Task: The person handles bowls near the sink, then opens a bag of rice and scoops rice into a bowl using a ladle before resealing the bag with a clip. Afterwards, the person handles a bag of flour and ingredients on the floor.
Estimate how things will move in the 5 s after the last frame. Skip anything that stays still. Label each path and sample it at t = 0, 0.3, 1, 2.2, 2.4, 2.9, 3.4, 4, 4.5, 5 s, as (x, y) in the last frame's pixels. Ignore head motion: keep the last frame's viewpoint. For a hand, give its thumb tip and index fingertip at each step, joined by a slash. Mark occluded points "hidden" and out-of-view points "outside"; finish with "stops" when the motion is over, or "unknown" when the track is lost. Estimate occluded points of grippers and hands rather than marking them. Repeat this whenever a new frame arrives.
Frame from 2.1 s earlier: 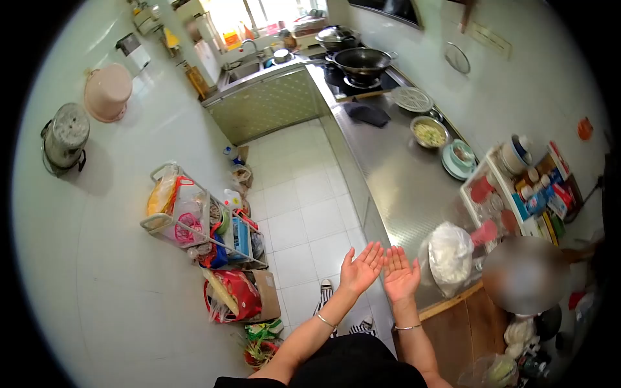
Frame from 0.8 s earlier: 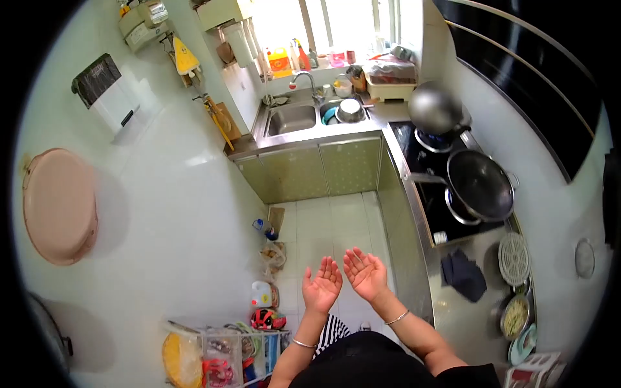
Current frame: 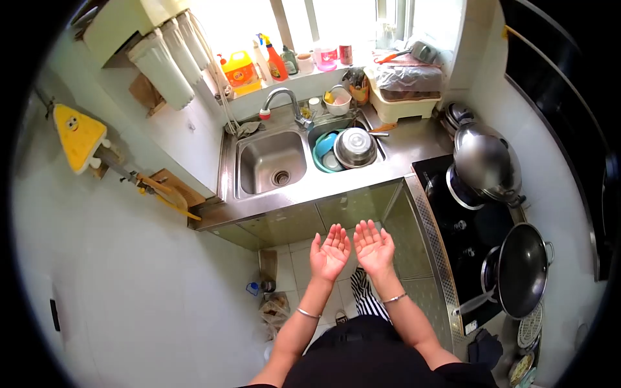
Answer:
stainless steel bowl: (355, 147) (355, 147) (354, 140) (355, 123) (355, 127) (375, 146) (419, 161) (427, 161) stops
left hand: (319, 236)/(334, 229) (318, 185)/(329, 179) (329, 151)/(332, 155) (338, 125)/(342, 128) (338, 127)/(341, 126) (354, 149)/(365, 145) (401, 155)/(404, 152) (413, 152)/(412, 153) (361, 143)/(367, 146) (336, 135)/(342, 138)
right hand: (383, 231)/(370, 224) (374, 172)/(364, 168) (375, 136)/(375, 139) (383, 131)/(376, 133) (387, 130)/(373, 133) (393, 164)/(396, 156) (425, 178)/(436, 175) (434, 178)/(441, 175) (402, 165)/(394, 163) (378, 136)/(366, 134)

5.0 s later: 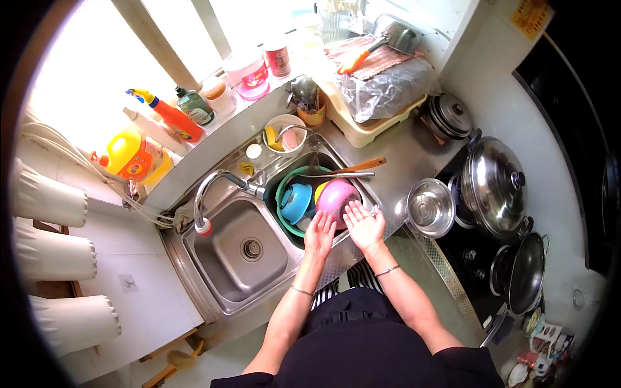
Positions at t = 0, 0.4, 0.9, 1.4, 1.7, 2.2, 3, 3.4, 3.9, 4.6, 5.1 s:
pink bowl with steel interior: (337, 200) (335, 204) (339, 203) (358, 208) (359, 208) (352, 207) (416, 149) stops
left hand: (315, 216)/(321, 210) (314, 213)/(311, 209) (319, 207)/(321, 206) (342, 210)/(345, 205) (359, 225)/(361, 218) (349, 248)/(362, 237) (398, 152)/(394, 141) (403, 149)/(395, 140) (395, 154)/(387, 148) (341, 177)/(344, 177) (290, 227)/(296, 229)
right hand: (376, 205)/(355, 201) (366, 192)/(351, 191) (357, 192)/(351, 191) (381, 201)/(378, 197) (390, 207)/(382, 206) (372, 222)/(367, 213) (435, 164)/(435, 161) (433, 157)/(434, 152) (427, 158)/(426, 155) (382, 167)/(378, 160) (309, 180)/(305, 182)

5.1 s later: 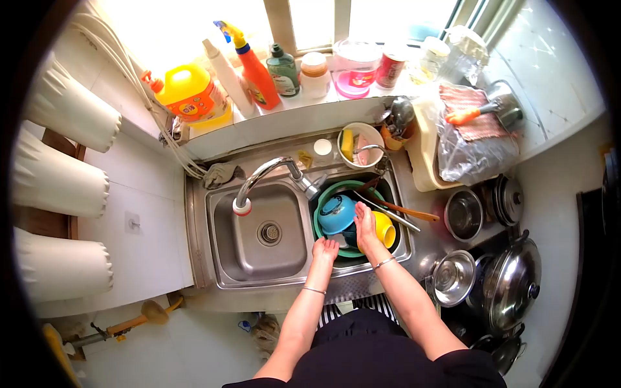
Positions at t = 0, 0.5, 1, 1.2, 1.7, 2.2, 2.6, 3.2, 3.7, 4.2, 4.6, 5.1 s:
blue bowl with steel interior: (337, 213) (337, 212) (338, 215) (346, 216) (393, 260) (440, 244) (475, 218) (470, 210) stops
left hand: (322, 236)/(325, 238) (324, 226)/(330, 223) (322, 232)/(329, 227) (324, 230)/(330, 224) (369, 247)/(371, 248) (426, 232)/(429, 226) (466, 207)/(463, 193) (458, 210)/(459, 192) (460, 213)/(456, 195) (380, 239)/(376, 229) (356, 243)/(354, 237) (366, 236)/(368, 237)
right hand: (365, 204)/(359, 201) (355, 197)/(352, 195) (360, 206)/(357, 199) (378, 215)/(374, 208) (435, 241)/(416, 235) (461, 259)/(467, 240) (486, 233)/(494, 229) (477, 225)/(487, 224) (482, 224)/(492, 221) (406, 240)/(404, 231) (395, 237)/(394, 231) (392, 228)/(396, 223)

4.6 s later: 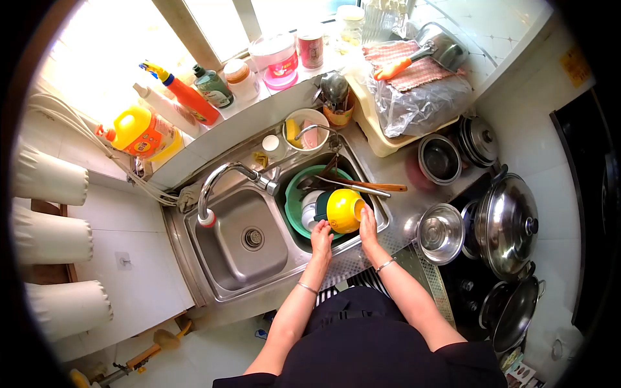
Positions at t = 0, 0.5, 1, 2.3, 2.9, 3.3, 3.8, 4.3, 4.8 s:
yellow bowl with white interior: (344, 210) (346, 208) (362, 203) (344, 226) (384, 271) (418, 336) outside outside outside
left hand: (328, 224)/(325, 219) (335, 215)/(339, 216) (356, 211)/(360, 207) (325, 227)/(329, 213) (373, 270)/(377, 254) (418, 336)/(420, 324) (429, 387)/(427, 382) outside outside
right hand: (364, 209)/(364, 203) (359, 200)/(364, 195) (378, 197)/(376, 192) (366, 223)/(356, 211) (404, 278)/(394, 263) (429, 345)/(426, 331) outside outside outside

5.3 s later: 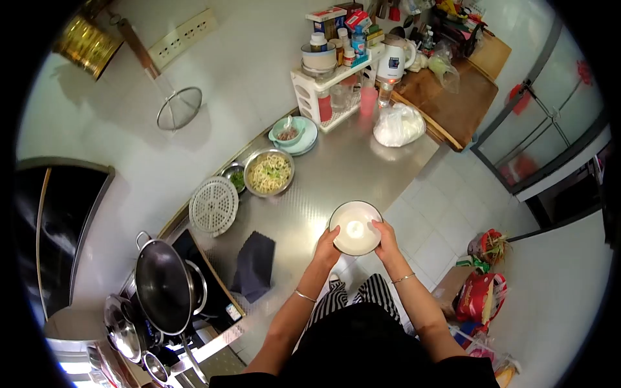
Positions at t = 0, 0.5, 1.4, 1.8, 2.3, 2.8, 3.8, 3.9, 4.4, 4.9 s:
stainless steel bowl: (155, 367) (155, 367) (155, 367) (155, 367) (155, 367) (155, 367) (156, 367) (157, 366) (167, 379) (228, 379)
yellow bowl with white interior: (356, 228) (357, 176) (358, 170) stops
left hand: (337, 226)/(343, 222) (344, 178)/(343, 175) (326, 199)/(323, 199) (272, 263)/(273, 254) (245, 320)/(244, 312) outside (166, 384)/(171, 380) (163, 379)/(169, 375) outside/(175, 386) outside/(226, 385)
right hand: (373, 221)/(369, 217) (369, 164)/(365, 163) (378, 168)/(378, 158) (300, 230)/(292, 234) (250, 293)/(245, 301) outside (162, 368)/(168, 368) (161, 367)/(166, 367) (178, 385)/(177, 383) (246, 384)/(248, 376)

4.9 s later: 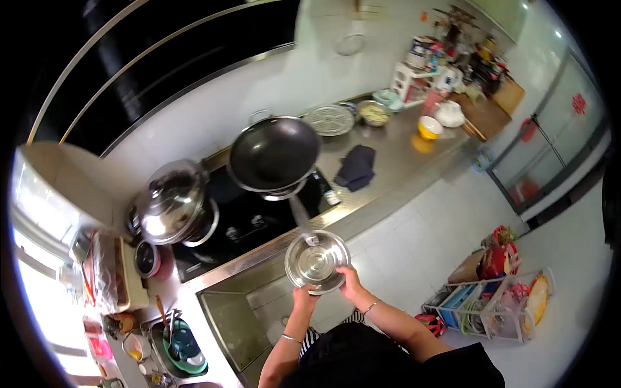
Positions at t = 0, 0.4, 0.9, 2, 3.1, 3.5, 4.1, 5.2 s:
stainless steel bowl: (317, 262) (414, 221) (458, 168) (484, 126) (476, 106) stops
left hand: (314, 287)/(307, 275) (404, 239)/(398, 229) (448, 175)/(444, 171) (480, 126)/(477, 126) (476, 107)/(472, 107) (470, 106)/(466, 106) (481, 120)/(479, 118) (523, 192)/(519, 191)
right hand: (337, 269)/(337, 263) (431, 231)/(425, 227) (468, 181)/(463, 178) (492, 133)/(488, 132) (483, 108)/(479, 107) (478, 106)/(474, 105) (484, 111)/(483, 112) (513, 177)/(515, 180)

